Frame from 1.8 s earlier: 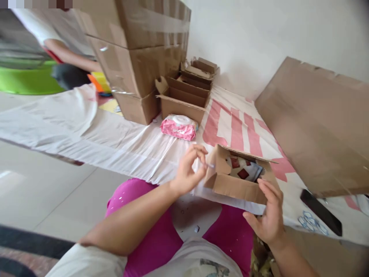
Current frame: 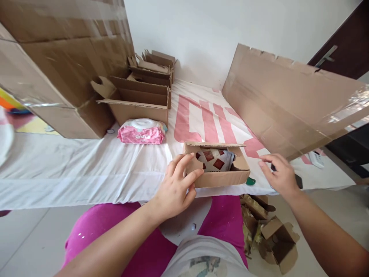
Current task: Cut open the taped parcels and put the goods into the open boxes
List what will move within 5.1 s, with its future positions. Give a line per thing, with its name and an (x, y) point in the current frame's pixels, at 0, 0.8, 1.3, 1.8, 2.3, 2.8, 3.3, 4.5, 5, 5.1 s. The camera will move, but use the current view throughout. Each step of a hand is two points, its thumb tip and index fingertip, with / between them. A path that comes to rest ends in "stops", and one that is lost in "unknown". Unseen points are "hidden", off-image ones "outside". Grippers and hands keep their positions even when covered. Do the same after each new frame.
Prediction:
small brown cardboard box: (217, 165) (184, 159) (201, 165) (208, 164) (208, 163) (207, 162) (204, 162) (188, 146) (169, 140) (164, 138)
stack of white Super Meal pouches: (214, 159) (188, 148) (202, 160) (207, 160) (200, 159) (196, 159) (192, 159) (321, 162) (306, 156) (267, 156)
left hand: (190, 184)/(201, 172) (156, 149)/(153, 146) (180, 167)/(181, 164) (178, 168)/(183, 163) (177, 170)/(185, 166) (176, 169)/(185, 162) (177, 175)/(174, 167) (144, 160)/(150, 161) (127, 154)/(130, 154) (123, 153)/(124, 153)
right hand: (258, 163)/(259, 157) (238, 168)/(231, 153) (211, 194)/(201, 177) (233, 163)/(229, 148) (213, 165)/(203, 153) (189, 160)/(170, 149) (206, 164)/(206, 154) (305, 161)/(308, 144) (295, 157)/(290, 151) (263, 152)/(262, 153)

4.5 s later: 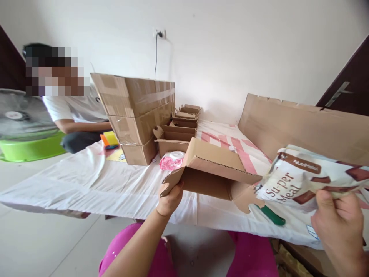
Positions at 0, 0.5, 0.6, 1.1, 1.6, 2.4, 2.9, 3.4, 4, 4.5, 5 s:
small brown cardboard box: (210, 173) (196, 167) (193, 166) (197, 173) (203, 181) (197, 173) (179, 161) (174, 170) (180, 169) stops
stack of white Super Meal pouches: (306, 182) (302, 179) (276, 180) (234, 221) (234, 221) (234, 221) (234, 221) (234, 221) (229, 203) (248, 199) (243, 202)
small white paper slip: hidden (224, 143) (224, 143) (224, 143) (275, 165) hidden hidden hidden hidden hidden hidden
left hand: (179, 182)/(182, 183) (169, 176)/(171, 177) (167, 175)/(167, 176) (172, 178)/(173, 178) (179, 181)/(178, 181) (179, 180)/(178, 176) (161, 180)/(157, 177) (154, 174)/(154, 171) (213, 219)/(217, 219) (232, 203)/(226, 187) (226, 198)/(223, 191)
right hand: (316, 188)/(315, 173) (311, 185)/(307, 181) (281, 181)/(282, 183) (252, 175)/(251, 176) (274, 167)/(274, 169) (311, 227)/(309, 231) (270, 217)/(265, 216) (247, 220)/(243, 210) (234, 225)/(231, 206) (265, 197)/(255, 196) (248, 213)/(245, 204)

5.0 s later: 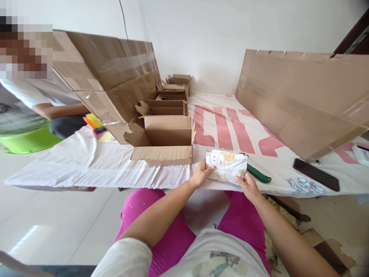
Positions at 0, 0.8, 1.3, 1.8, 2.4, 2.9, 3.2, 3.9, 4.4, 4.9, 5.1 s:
stack of white Super Meal pouches: (227, 166) (222, 166) (216, 169) (215, 165) (225, 154) (227, 133) (228, 140) (219, 162) (219, 163) stops
left hand: (215, 166)/(214, 160) (216, 162)/(214, 162) (209, 161)/(208, 159) (209, 166)/(204, 157) (212, 161)/(207, 149) (219, 141)/(213, 133) (217, 148)/(211, 138) (207, 174)/(203, 161) stops
right hand: (236, 176)/(235, 169) (238, 174)/(235, 167) (232, 181)/(237, 165) (234, 170)/(235, 164) (235, 161)/(236, 158) (235, 136)/(237, 135) (236, 145)/(238, 143) (232, 170)/(233, 165) stops

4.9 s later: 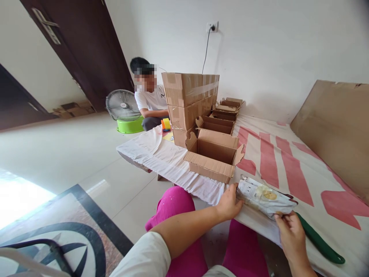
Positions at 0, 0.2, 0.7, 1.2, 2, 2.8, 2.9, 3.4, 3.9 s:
small brown cardboard box: (213, 157) (213, 157) (213, 157) (213, 157) (213, 157) (213, 157) (213, 157) (213, 157) (223, 158)
stack of white Super Meal pouches: (266, 198) (266, 199) (266, 201) (264, 200) (265, 202) (226, 193) (221, 191) (211, 183) (216, 183)
left hand: (242, 202)/(240, 186) (242, 203)/(241, 187) (242, 204)/(241, 188) (242, 204)/(241, 188) (247, 206)/(241, 189) (214, 200)/(218, 187) (210, 198)/(216, 185) (204, 187)/(208, 179) (210, 185)/(213, 177)

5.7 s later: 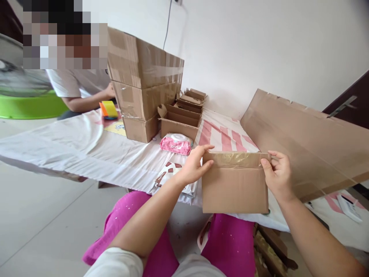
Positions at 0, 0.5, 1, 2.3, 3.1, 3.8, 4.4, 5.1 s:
small brown cardboard box: (235, 182) (220, 166) (235, 193) (228, 206) (231, 206) (233, 208) (235, 204) (242, 170)
green utility knife: (256, 201) (256, 201) (274, 180) (230, 188) (241, 175) (228, 166) (273, 156) (274, 217)
left hand: (212, 161)/(214, 148) (199, 156)/(197, 147) (211, 166)/(210, 164) (219, 180)/(216, 168) (220, 183)/(217, 170) (221, 181)/(218, 169) (215, 180)/(214, 169) (219, 172)/(222, 164)
right hand: (262, 160)/(268, 153) (253, 168)/(253, 165) (272, 182)/(268, 172) (236, 195)/(228, 185) (234, 178)/(237, 165) (227, 172)/(227, 164) (265, 161)/(268, 158) (274, 221)/(271, 215)

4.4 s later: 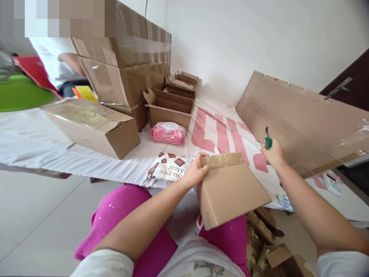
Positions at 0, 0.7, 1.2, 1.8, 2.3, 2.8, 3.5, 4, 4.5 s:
small brown cardboard box: (231, 189) (243, 157) (240, 167) (237, 146) (233, 161) (229, 167) (230, 169) stops
green utility knife: (268, 141) (268, 198) (297, 179) (273, 178) (252, 194) (245, 185) (244, 185) (237, 183) (233, 182)
left hand: (210, 168)/(209, 157) (214, 160)/(217, 151) (232, 198)/(235, 194) (218, 173)/(211, 171) (220, 172)/(220, 166) (217, 167)/(217, 169) stops
right hand: (261, 147)/(264, 143) (267, 201)/(264, 196) (283, 173)/(283, 169) (267, 169)/(261, 169) (253, 188)/(242, 185) (244, 186)/(240, 179) (245, 186)/(240, 180) (239, 186)/(235, 178) (237, 184)/(233, 176)

